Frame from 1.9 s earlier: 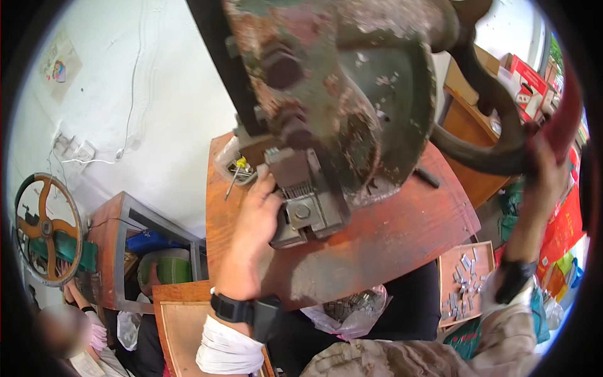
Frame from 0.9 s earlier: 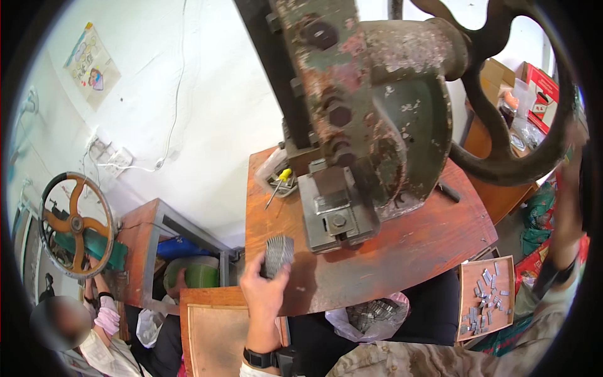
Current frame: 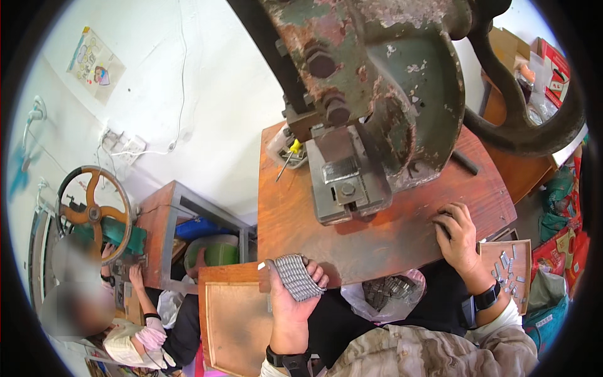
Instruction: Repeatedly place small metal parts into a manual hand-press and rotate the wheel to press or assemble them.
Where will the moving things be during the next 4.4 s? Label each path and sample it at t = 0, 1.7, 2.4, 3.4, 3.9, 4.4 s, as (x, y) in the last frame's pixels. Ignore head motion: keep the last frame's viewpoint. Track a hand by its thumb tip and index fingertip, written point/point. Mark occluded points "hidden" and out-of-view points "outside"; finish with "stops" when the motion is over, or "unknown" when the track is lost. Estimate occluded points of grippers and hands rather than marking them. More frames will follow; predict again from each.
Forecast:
press handwheel with red grip: (518, 71) (518, 71) (518, 71) (518, 71) (518, 71) (505, 35)
stack of small metal strips: hidden (280, 298) (247, 280) (337, 171) (343, 162) (344, 173)
left hand: (268, 260)/(304, 263) (283, 305)/(273, 297) (252, 289)/(246, 275) (320, 169)/(318, 153) (330, 168)/(328, 145) (329, 170)/(330, 153)
right hand: (440, 227)/(439, 218) (444, 223)/(442, 218) (434, 229)/(434, 221) (364, 195)/(373, 171) (345, 177)/(365, 144) unknown

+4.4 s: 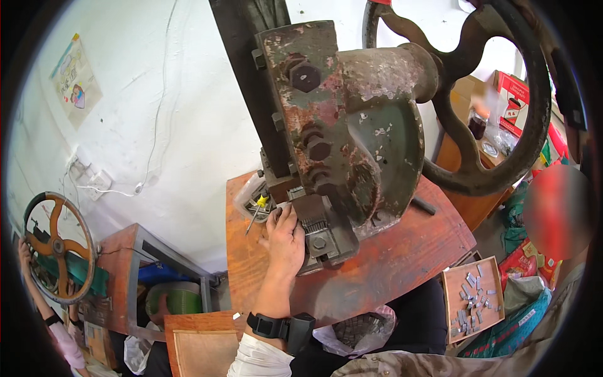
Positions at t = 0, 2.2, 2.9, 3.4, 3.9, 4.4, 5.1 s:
press handwheel with red grip: (466, 85) hidden (450, 178) stops
stack of small metal strips: (314, 226) (261, 275) (319, 295) (283, 328) hidden hidden hidden
left hand: (300, 225)/(300, 208) (272, 282)/(257, 270) (320, 307)/(302, 288) (262, 317)/(290, 314) (328, 335)/(326, 336) (265, 370)/(259, 370) (243, 367)/(241, 365)

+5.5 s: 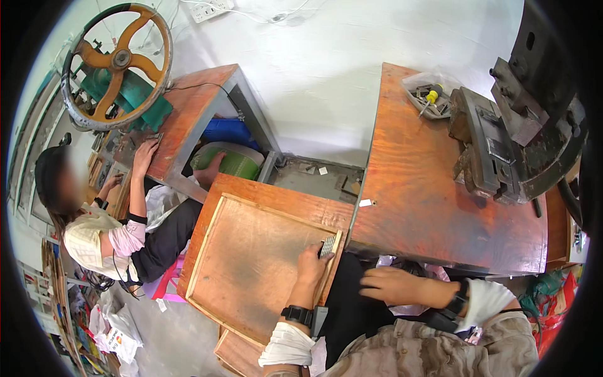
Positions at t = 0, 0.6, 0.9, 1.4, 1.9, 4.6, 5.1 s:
stack of small metal strips: (327, 247) (312, 230) (484, 228) (490, 224) (512, 144) (504, 155) (504, 140)
left hand: (327, 252)/(322, 244) (315, 236)/(307, 224) (436, 238)/(440, 217) (436, 235)/(440, 213) (484, 144)/(471, 129) (468, 154)/(468, 138) (471, 132)/(465, 130)
right hand: (376, 295)/(364, 289) (443, 302)/(438, 296) (475, 274)/(479, 257) (457, 236)/(463, 209) (471, 245)/(476, 229) unknown

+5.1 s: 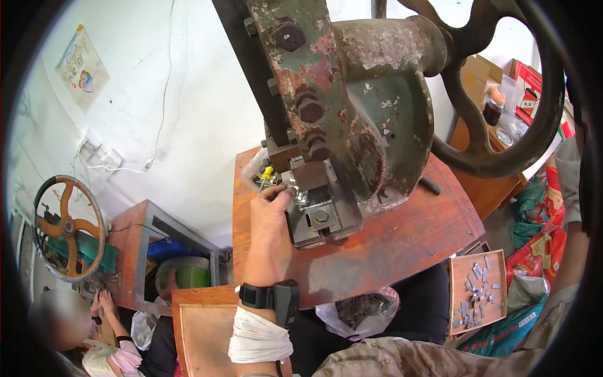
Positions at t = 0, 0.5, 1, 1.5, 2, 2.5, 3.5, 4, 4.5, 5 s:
press handwheel with red grip: (487, 71) (491, 67) (466, 50) stops
stack of small metal strips: (296, 195) (261, 216) (282, 250) (280, 238) (277, 225) (309, 332) hidden hidden hidden hidden
left hand: (292, 191)/(291, 190) (260, 214)/(264, 211) (283, 250)/(286, 244) (267, 201)/(288, 193) (259, 235)/(272, 222) (313, 319)/(316, 315) outside (208, 373)/(207, 374) (209, 366)/(207, 367) (212, 373)/(209, 371)

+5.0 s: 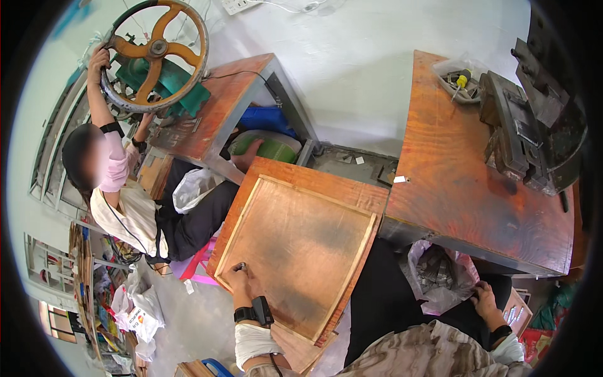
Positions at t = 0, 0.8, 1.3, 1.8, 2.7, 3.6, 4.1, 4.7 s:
left hand: (245, 266)/(243, 263) (245, 261)/(244, 263) (243, 255)/(243, 255) (416, 288)/(406, 279) (529, 312)/(523, 309) (493, 291)/(491, 290) (393, 247)/(393, 245) (403, 261)/(395, 250)
right hand: (472, 301)/(473, 291) (472, 299)/(474, 290) (472, 299)/(474, 289) (468, 301)/(471, 289) (519, 325)/(536, 303) (493, 317)/(490, 316) (451, 348)/(453, 348) (465, 345)/(467, 342)

